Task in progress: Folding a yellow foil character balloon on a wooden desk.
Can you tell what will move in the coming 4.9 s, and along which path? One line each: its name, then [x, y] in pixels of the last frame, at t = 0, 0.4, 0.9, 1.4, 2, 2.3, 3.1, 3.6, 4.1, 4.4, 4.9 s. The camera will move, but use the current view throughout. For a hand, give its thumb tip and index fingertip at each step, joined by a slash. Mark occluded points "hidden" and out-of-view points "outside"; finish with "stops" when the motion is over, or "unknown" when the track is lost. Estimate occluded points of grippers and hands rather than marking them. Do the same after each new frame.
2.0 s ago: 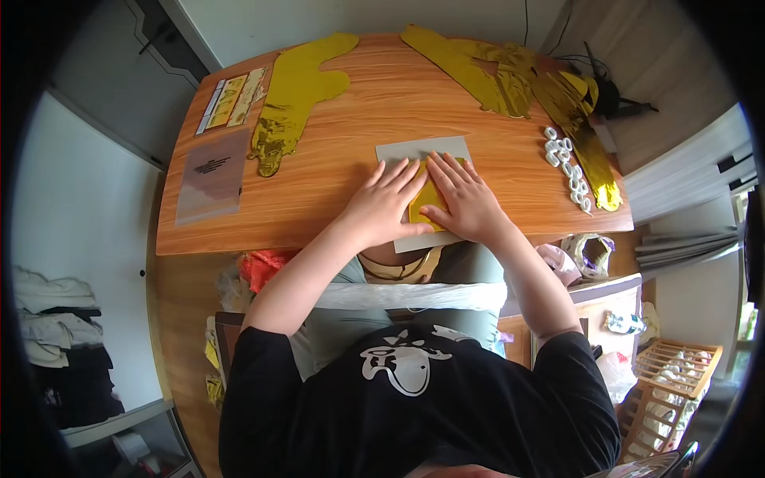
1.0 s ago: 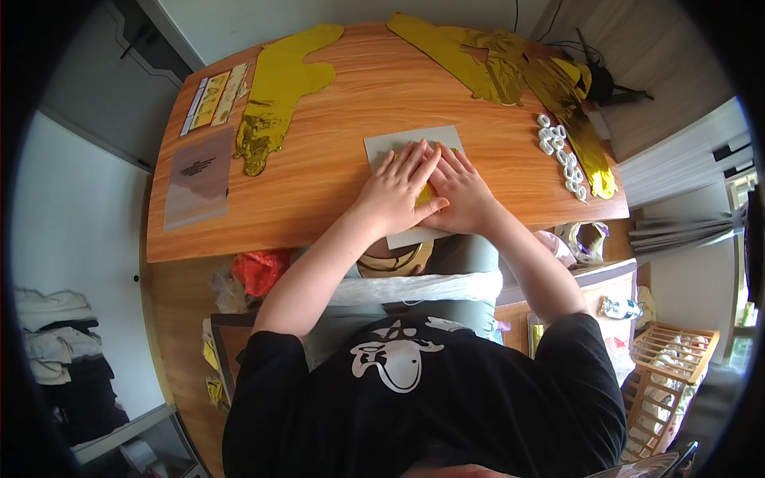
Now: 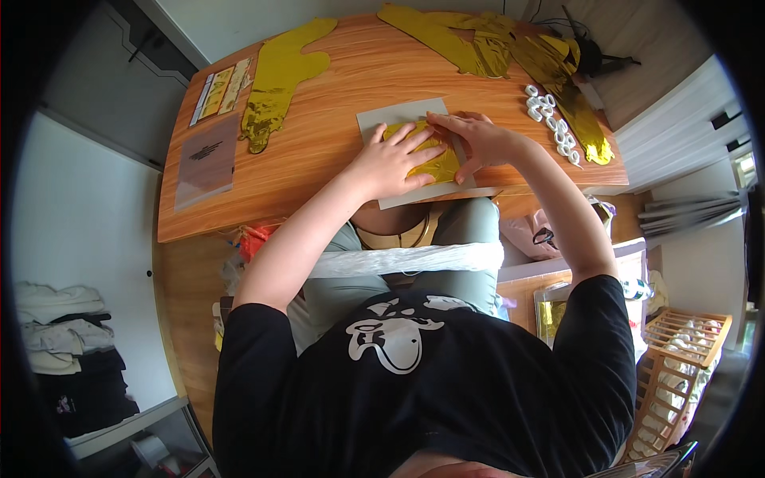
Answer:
folded gold foil balloon: [428, 157] [410, 147] [413, 150] [417, 153] [415, 150] [415, 149] [416, 148] [416, 149] [416, 135] [418, 134] [422, 132]
grey backing card: [415, 152] [415, 152] [415, 152] [415, 152] [415, 152] [415, 152] [415, 152] [415, 152] [411, 137] [413, 135] [417, 132]
clear plastic bag with printed warning: [207, 161] [207, 161] [207, 161] [207, 161] [207, 161] [207, 161] [212, 159] [180, 143] [280, 174] [295, 175] [325, 161]
left hand: [430, 179]/[441, 147] [432, 182]/[434, 143] [420, 185]/[395, 116] [391, 194]/[378, 123] [393, 171]/[388, 127] [394, 175]/[385, 123] [214, 167]/[207, 166] [155, 149]/[152, 146] [323, 170]/[308, 156] [345, 168]/[345, 142] [372, 147]/[367, 122]
right hand: [460, 181]/[430, 114] [400, 169]/[403, 112] [398, 164]/[407, 118] [395, 167]/[403, 125] [388, 181]/[403, 125] [388, 187]/[404, 123] [391, 187]/[407, 123] [390, 187]/[407, 123] [382, 164]/[416, 111] unknown

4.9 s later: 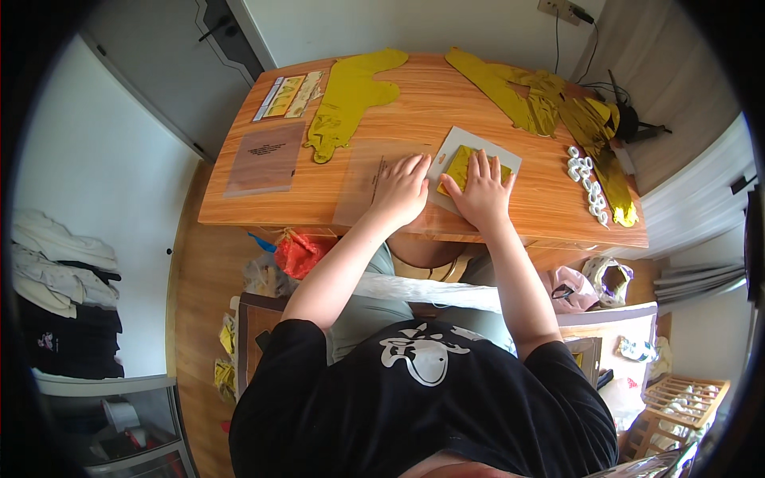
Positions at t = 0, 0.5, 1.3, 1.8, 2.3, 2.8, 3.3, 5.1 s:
folded gold foil balloon: [473, 176] [473, 196] [442, 188] [434, 191] [422, 190] [420, 194] [482, 165] [414, 192]
grey backing card: [470, 176] [468, 194] [442, 187] [423, 186] [410, 186] [412, 188] [484, 163] [414, 189]
clear plastic bag with printed warning: [382, 185] [393, 182] [406, 181] [410, 185] [410, 187] [417, 191] [486, 167] [417, 194]
left hand: [427, 182]/[426, 157] [437, 178]/[438, 155] [432, 184]/[425, 151] [442, 188]/[439, 156] [441, 186]/[439, 158] [430, 204]/[446, 172] [378, 354]/[455, 313] [446, 201]/[443, 168]
right hand: [442, 178]/[479, 153] [449, 205]/[471, 171] [443, 186]/[451, 149] [459, 200]/[458, 177] [451, 202]/[448, 185] [478, 206]/[474, 190] [627, 175]/[629, 176] [488, 212]/[491, 206]

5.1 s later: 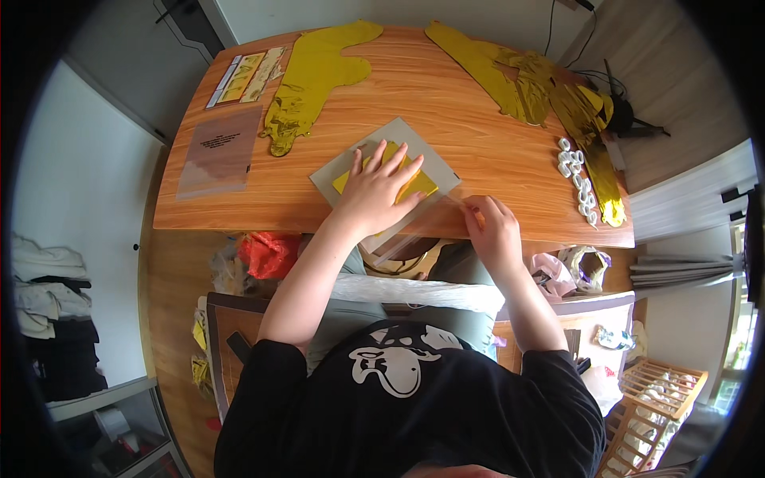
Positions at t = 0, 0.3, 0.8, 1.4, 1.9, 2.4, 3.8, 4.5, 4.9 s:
folded gold foil balloon: [385, 186] [388, 188] [394, 191] [395, 195] [398, 195] [401, 194] stops
grey backing card: [385, 183] [388, 186] [394, 190] [397, 193] stops
small clear straw: [457, 202] [451, 190] [453, 194] [441, 183] stops
right hand: [469, 211]/[473, 204] [460, 201]/[465, 195] [466, 208]/[471, 200] [405, 258]/[408, 232] [397, 261]/[404, 223] [409, 253]/[417, 219] [447, 246]/[447, 222] [371, 267]/[370, 259] [371, 265]/[372, 259]

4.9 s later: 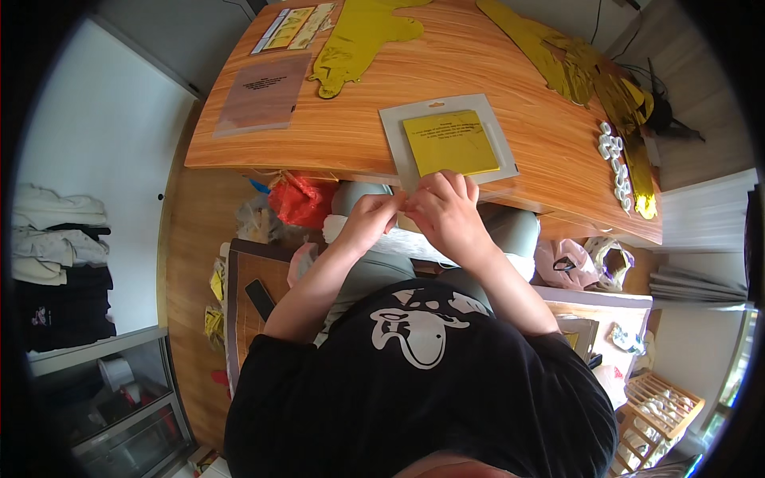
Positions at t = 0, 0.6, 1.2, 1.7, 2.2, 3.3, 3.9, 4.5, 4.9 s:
folded gold foil balloon: [451, 143] [449, 145] [455, 165] [456, 167] [455, 166] [457, 169] [456, 179] [429, 181] [446, 193]
grey backing card: [448, 142] [448, 145] [456, 164] [457, 166] [455, 163] [460, 164] [459, 173] [437, 173] [454, 183]
clear plastic bag with printed warning: [449, 147] [449, 149] [455, 168] [457, 166] [455, 163] [460, 164] [459, 173] [437, 173] [454, 183]
small clear straw: [494, 141] [494, 147] [498, 180] [499, 182] [497, 181] [498, 188] [497, 200] [470, 215] [475, 229]
thin adhesive backing strip: [406, 202] [483, 190] [581, 219] [563, 207] [548, 213] hidden hidden hidden hidden
left hand: [401, 194]/[400, 220] [399, 195]/[400, 215] [376, 198]/[380, 204] [402, 213]/[414, 191] [399, 202]/[399, 187] [391, 187]/[391, 171] [381, 186]/[384, 169] [444, 222]/[456, 219] [363, 181]/[386, 161]
right hand: [412, 213]/[415, 206] [534, 187]/[535, 180] [585, 230]/[588, 231] [504, 222]/[506, 209] [506, 218]/[505, 216] [504, 216]/[509, 226] [504, 225]/[499, 225] [466, 246]/[467, 244] [483, 246]/[488, 240]

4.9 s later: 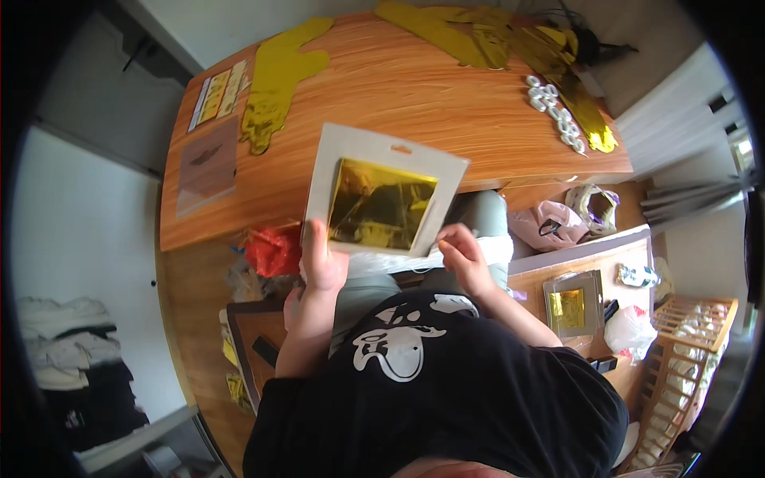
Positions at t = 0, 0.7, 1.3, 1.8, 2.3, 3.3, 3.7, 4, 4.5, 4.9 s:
folded gold foil balloon: [381, 206] [617, 289] [560, 310] [543, 317] [527, 324] [530, 323] [549, 322] hidden hidden hidden
grey backing card: [385, 194] [618, 287] [565, 307] [548, 314] [534, 324] [537, 322] [545, 315] [545, 315] hidden hidden
clear plastic bag with printed warning: [385, 194] [618, 287] [565, 307] [548, 314] [534, 324] [537, 322] [545, 315] [545, 315] hidden hidden
thin adhesive backing strip: hidden hidden hidden hidden hidden hidden hidden hidden [309, 273] [272, 264]
stack of packaged gold balloons: [573, 306] [573, 306] [573, 306] [554, 317] [537, 326] [536, 327] [544, 318] [544, 318] hidden hidden
left hand: [308, 220]/[326, 195] [407, 249]/[416, 227] [392, 247]/[401, 240] [401, 247]/[410, 242] [394, 261]/[403, 256] [399, 270]/[408, 264] [428, 288]/[425, 284] [366, 278]/[371, 278] [303, 281]/[305, 273] [275, 273]/[265, 272]
right hand: [442, 241]/[445, 233] [625, 285]/[626, 284] [593, 284]/[594, 290] [574, 297]/[575, 299] [559, 321]/[561, 319] [557, 319]/[562, 316] [438, 269]/[418, 280] [370, 276]/[355, 261] [314, 271]/[310, 268] [282, 259]/[277, 257]

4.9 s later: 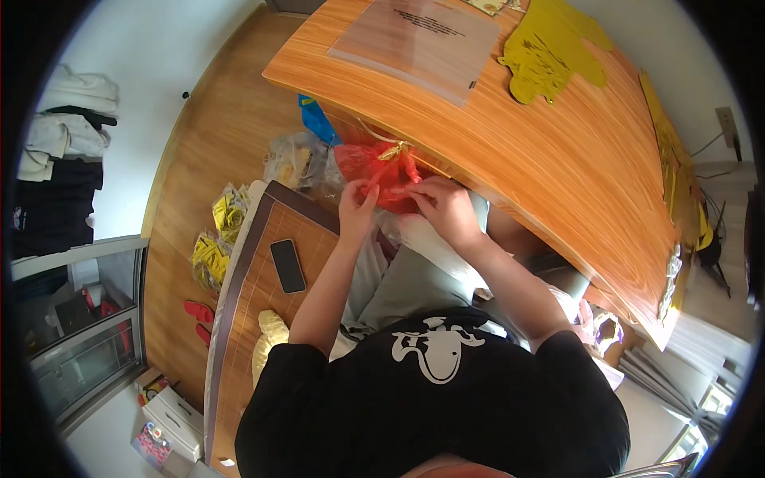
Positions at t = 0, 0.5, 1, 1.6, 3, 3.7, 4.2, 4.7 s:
gold foil letter A balloon: [672, 161] [672, 161] [672, 161] [669, 154] [674, 163] [673, 165] [670, 162] [667, 146]
left hand: [378, 188]/[366, 178] [392, 220]/[380, 200] [408, 220]/[376, 193] [652, 204]/[665, 191] [669, 197]/[681, 177] [664, 182]/[664, 180] [665, 177]/[666, 178] [661, 182]/[661, 171]
right hand: [421, 196]/[416, 188] [393, 219]/[395, 215] [509, 272]/[507, 237] [658, 198]/[659, 191] [677, 192]/[677, 192] [670, 190]/[670, 189] [670, 184]/[669, 187] [710, 165]/[708, 169]

